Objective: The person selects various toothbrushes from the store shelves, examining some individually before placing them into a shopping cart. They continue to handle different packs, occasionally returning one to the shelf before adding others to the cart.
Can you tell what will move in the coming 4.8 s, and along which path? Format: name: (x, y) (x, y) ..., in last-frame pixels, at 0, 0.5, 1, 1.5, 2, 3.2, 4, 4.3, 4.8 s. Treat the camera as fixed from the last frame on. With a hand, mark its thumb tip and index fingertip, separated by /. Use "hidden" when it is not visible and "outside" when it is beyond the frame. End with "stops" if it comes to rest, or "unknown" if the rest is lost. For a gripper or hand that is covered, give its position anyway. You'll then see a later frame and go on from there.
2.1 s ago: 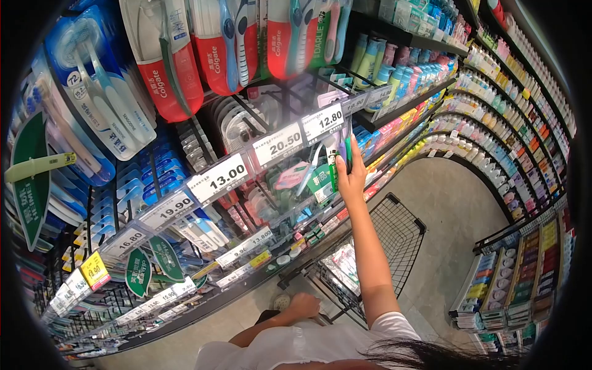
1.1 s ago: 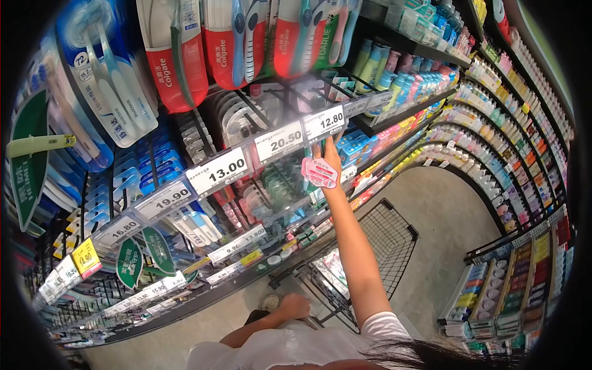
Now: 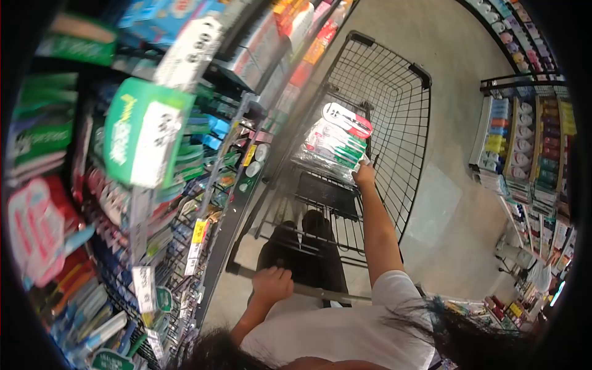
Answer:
black wire shopping cart: (356, 162) (349, 153) (351, 153) (340, 194) (336, 205) (330, 209) (338, 189) (353, 162) (350, 151)
white and green toothbrush twin pack: (340, 148) (340, 144) (341, 139) (261, 147) (32, 181) (25, 214) hidden hidden hidden
left hand: (287, 277)/(284, 280) (278, 288)/(279, 288) (288, 283)/(285, 282) (292, 281)/(286, 278) (289, 282)/(285, 278) (289, 282)/(285, 279) (288, 277)/(282, 273) (290, 276)/(281, 273) (285, 279)/(280, 274)
right hand: (354, 173)/(361, 161) (341, 161)/(346, 148) (343, 160)/(351, 146) (279, 195)/(300, 134) unknown

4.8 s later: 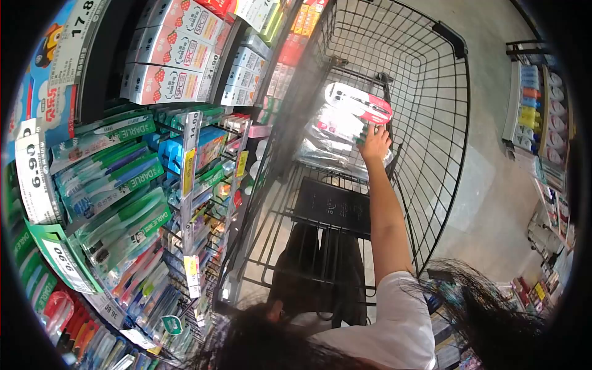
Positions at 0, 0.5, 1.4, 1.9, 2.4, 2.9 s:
black wire shopping cart: (361, 153) (345, 189) (315, 295) (308, 305) (316, 300) (320, 317)
left hand: (279, 320)/(275, 312) (281, 322)/(275, 313) (279, 324)/(276, 314) (280, 327)/(275, 318) (283, 325)/(277, 314) (281, 331)/(274, 320)
right hand: (361, 144)/(371, 125) (363, 175)/(368, 160) unknown

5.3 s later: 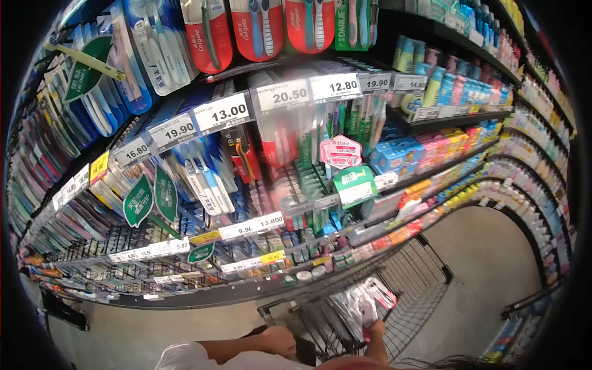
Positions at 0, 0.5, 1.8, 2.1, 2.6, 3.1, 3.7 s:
black wire shopping cart: (370, 301) (375, 316) (364, 297) (368, 294) (367, 290) (371, 286) (377, 289)
red and white Colgate toothbrush pack: (364, 305) (407, 270) (329, 199) (278, 147) (286, 129) (285, 131) hidden
left hand: (295, 349)/(287, 346) (301, 349)/(292, 344) (298, 334)/(292, 328) (299, 329)/(293, 324) (300, 326)/(294, 319) (300, 323)/(294, 318) (302, 326)/(291, 322)
right hand: (371, 324)/(375, 324) (435, 275)/(421, 275) (311, 203)/(327, 177) (258, 172)/(306, 133) (269, 147)/(296, 129) (266, 160)/(310, 137) (372, 296)/(383, 294)

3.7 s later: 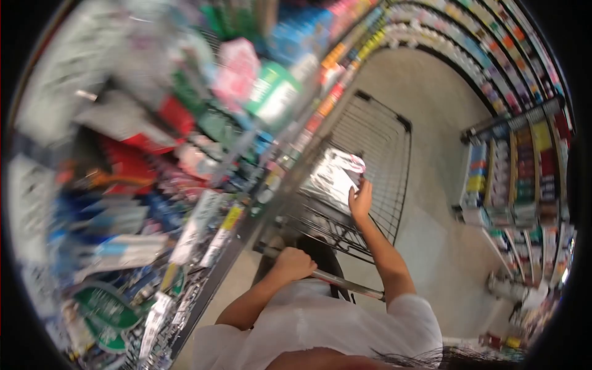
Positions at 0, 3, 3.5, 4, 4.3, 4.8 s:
black wire shopping cart: (352, 180) outside outside outside outside outside
red and white toothbrush pack: (346, 161) hidden (70, 261) (70, 261) hidden hidden

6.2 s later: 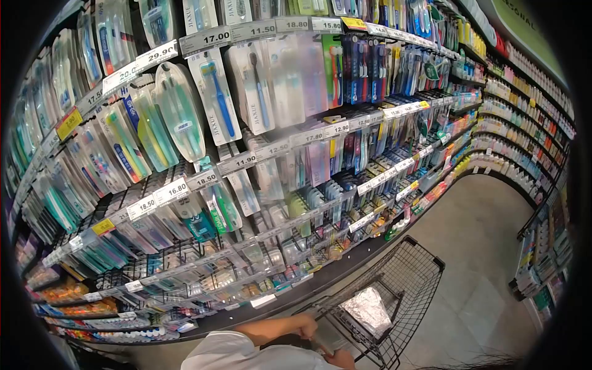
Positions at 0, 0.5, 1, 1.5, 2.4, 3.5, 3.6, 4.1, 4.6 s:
black wire shopping cart: (384, 301) (310, 314) (203, 316) (164, 343) (119, 339) (94, 341) (89, 338) (80, 321) (74, 316)
left hand: (302, 338)/(302, 338) (279, 341)/(280, 340) (241, 341)/(243, 340) (217, 344)/(216, 345) (196, 356)/(199, 353) (165, 360)/(169, 359) (164, 362)/(167, 361) (154, 364)/(163, 363) (147, 362)/(155, 361)
right hand: (326, 355)/(333, 355) (301, 363)/(312, 365) (254, 364)/(268, 369) (234, 368)/outside outside outside outside (80, 301)/(80, 296) (73, 278)/(74, 265)

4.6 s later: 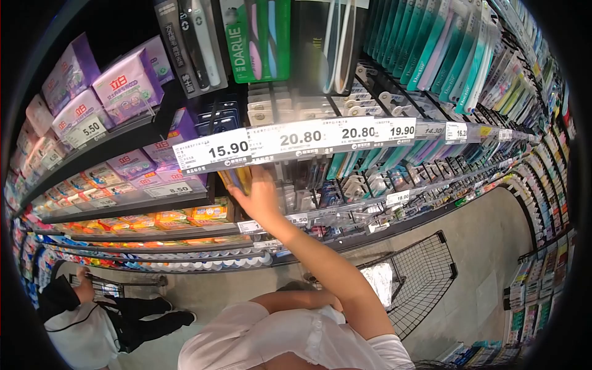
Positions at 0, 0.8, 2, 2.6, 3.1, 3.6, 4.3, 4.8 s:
black wire shopping cart: (400, 285) (399, 283) (403, 286) (398, 279) (386, 289) (363, 304) (362, 295) (374, 292)
yellow and blue toothbrush pack: (235, 168) (247, 179) (391, 287) (356, 288) hidden hidden hidden hidden
yellow and blue toothbrush pack: hidden hidden (235, 164) (235, 164) (235, 164) (235, 164) (233, 187) (375, 288)
left hand: (342, 310)/(352, 304) (337, 309)/(344, 304) (322, 310)/(326, 304) (310, 314)/(313, 308) (302, 317)/(304, 313) (288, 322)/(292, 317) (294, 319)/(318, 314) (294, 317)/(295, 312)
right hand: (234, 189)/(252, 161) (250, 201)/(264, 185) (383, 302)/(392, 301) (358, 305)/(369, 299) (350, 289)/(354, 286) (253, 215)/(263, 197) (232, 215)/(236, 194) (358, 305)/(367, 301)

